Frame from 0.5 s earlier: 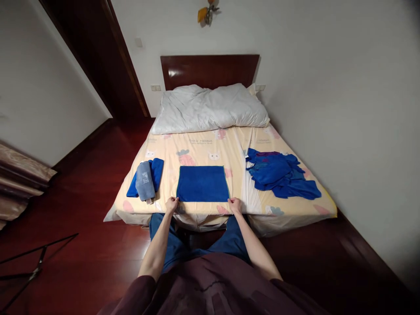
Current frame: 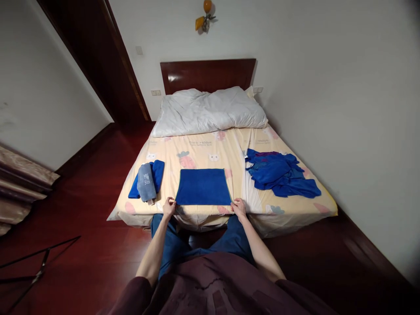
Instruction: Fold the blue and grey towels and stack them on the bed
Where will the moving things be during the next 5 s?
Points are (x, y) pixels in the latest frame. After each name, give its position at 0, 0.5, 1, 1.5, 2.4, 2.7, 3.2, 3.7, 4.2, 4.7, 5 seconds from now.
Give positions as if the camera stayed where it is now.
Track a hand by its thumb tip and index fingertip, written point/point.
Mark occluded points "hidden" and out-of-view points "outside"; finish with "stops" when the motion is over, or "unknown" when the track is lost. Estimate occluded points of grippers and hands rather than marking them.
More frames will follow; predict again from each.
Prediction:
blue towel with green trim: (203, 187) (204, 192) (203, 193) (204, 194) (205, 193) (205, 193) (205, 193) (205, 191) (205, 192) (204, 193) (205, 197)
left hand: (175, 202)/(175, 200) (177, 213)/(179, 208) (174, 212)/(181, 207) (175, 209)/(180, 207) (178, 204)/(178, 207) (178, 204)/(177, 208) (177, 206)/(176, 209) (189, 217)/(192, 208) (184, 211)/(187, 201) (180, 211)/(185, 202) (176, 212)/(181, 204)
right hand: (230, 201)/(231, 202) (231, 212)/(229, 208) (235, 211)/(228, 207) (235, 211)/(229, 206) (231, 202)/(231, 205) (231, 201)/(231, 206) (233, 203)/(233, 207) (222, 215)/(218, 206) (224, 210)/(223, 203) (230, 207)/(225, 203) (235, 211)/(229, 204)

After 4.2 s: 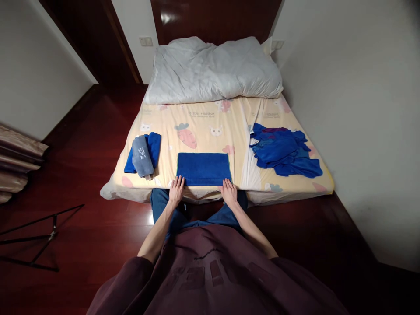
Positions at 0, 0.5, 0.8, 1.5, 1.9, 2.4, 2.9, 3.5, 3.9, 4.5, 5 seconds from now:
blue towel with green trim: (203, 169) (203, 170) (203, 174) (203, 169) (204, 170) (204, 168) (203, 168) (204, 177) stops
left hand: (182, 187)/(185, 178) (178, 187)/(183, 178) (173, 188)/(179, 180) (174, 176)/(174, 178) (180, 181)/(179, 175) (182, 184)/(186, 175) (176, 180)/(181, 173) (173, 190)/(179, 182) (175, 182)/(175, 182) (180, 188)/(182, 181) (180, 188)/(185, 177)
right hand: (222, 187)/(222, 180) (228, 184)/(223, 180) (233, 188)/(228, 181) (231, 174)/(232, 179) (231, 181)/(229, 174) (222, 185)/(219, 177) (228, 179)/(223, 173) (232, 189)/(227, 182) (231, 182)/(231, 184) (228, 187)/(227, 180) (227, 186)/(223, 178)

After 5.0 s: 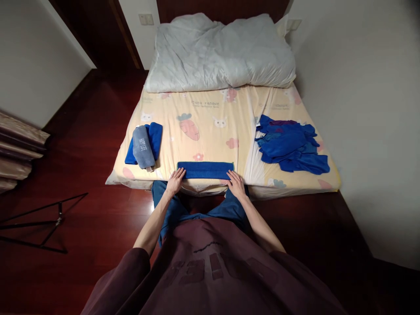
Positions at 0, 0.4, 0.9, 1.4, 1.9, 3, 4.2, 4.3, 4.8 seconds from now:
blue towel with green trim: (205, 170) (205, 170) (205, 174) (205, 172) (205, 171) (206, 169) (199, 159) (193, 156) (158, 146)
left hand: (181, 180)/(187, 170) (180, 177)/(187, 169) (176, 182)/(182, 173) (177, 173)/(177, 171) (177, 168)/(176, 166) (182, 177)/(182, 171) (180, 172)/(182, 167) (179, 173)/(181, 167) (162, 168)/(162, 162)
right hand: (229, 180)/(225, 172) (232, 178)/(226, 169) (235, 183)/(229, 175) (232, 175)/(232, 176) (232, 170)/(232, 173) (221, 179)/(220, 174) (216, 145)/(219, 144) (205, 138)/(209, 135) (144, 128)/(147, 118)

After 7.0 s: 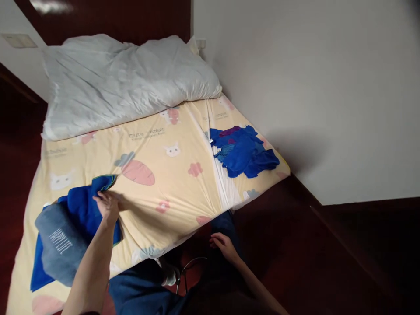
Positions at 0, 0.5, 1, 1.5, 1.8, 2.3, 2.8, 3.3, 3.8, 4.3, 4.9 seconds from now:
long blue towel with white tag: (236, 155) (236, 153) (234, 161) (201, 205) (203, 207) (199, 218) (196, 222) (202, 235) (184, 304) outside outside
right hand: (213, 238)/(211, 238) (239, 169)/(237, 173) (214, 195)/(217, 196) (185, 268)/(187, 256) (196, 246)/(194, 247) (192, 255)/(197, 255) (199, 234)/(199, 222) (194, 274)/(189, 279) outside outside (200, 292)/(200, 295)

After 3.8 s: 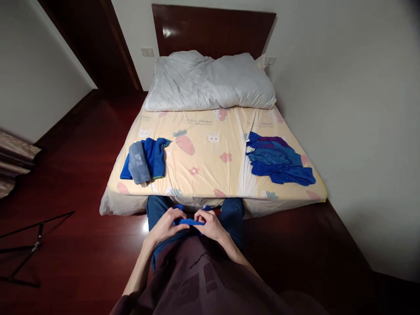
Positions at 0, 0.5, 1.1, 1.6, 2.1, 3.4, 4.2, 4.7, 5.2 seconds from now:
long blue towel with white tag: (191, 220) (172, 218) (141, 225) (135, 228) (182, 203) (219, 172) (214, 163) (214, 173) (213, 176)
left hand: (191, 225)/(186, 223) (152, 218)/(149, 224) (89, 230)/(77, 250) (79, 236)/(67, 251) (114, 205)/(116, 202) (144, 146)/(145, 148) (156, 177)/(162, 175) (162, 189)/(164, 189) (164, 168)/(164, 164)
right hand: (192, 222)/(196, 223) (186, 228)/(196, 228) (201, 229)/(200, 231) (205, 224)/(201, 224) (262, 183)/(253, 181) (290, 144)/(294, 148) (267, 174)/(265, 175) (265, 195)/(261, 194) (261, 196)/(258, 191)

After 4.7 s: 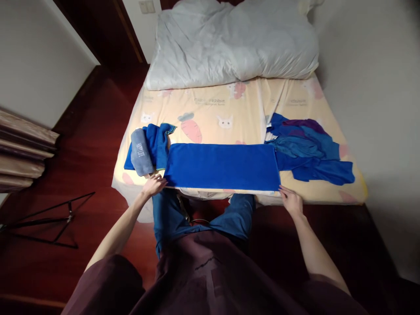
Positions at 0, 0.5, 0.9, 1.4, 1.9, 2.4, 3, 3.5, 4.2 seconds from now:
left hand: (164, 183)/(168, 182) (167, 159)/(167, 155) (164, 158)/(163, 153) (169, 156)/(169, 149) (187, 160)/(184, 151) (177, 147)/(176, 142) (174, 136)/(171, 138) (193, 148)/(189, 142) (182, 144)/(173, 138)
right hand: (281, 193)/(277, 191) (276, 193)/(273, 187) (275, 193)/(273, 187) (279, 179)/(277, 174) (282, 139)/(284, 141) (262, 149)/(264, 145) (268, 141)/(273, 133) (246, 147)/(248, 142) (259, 143)/(268, 141)

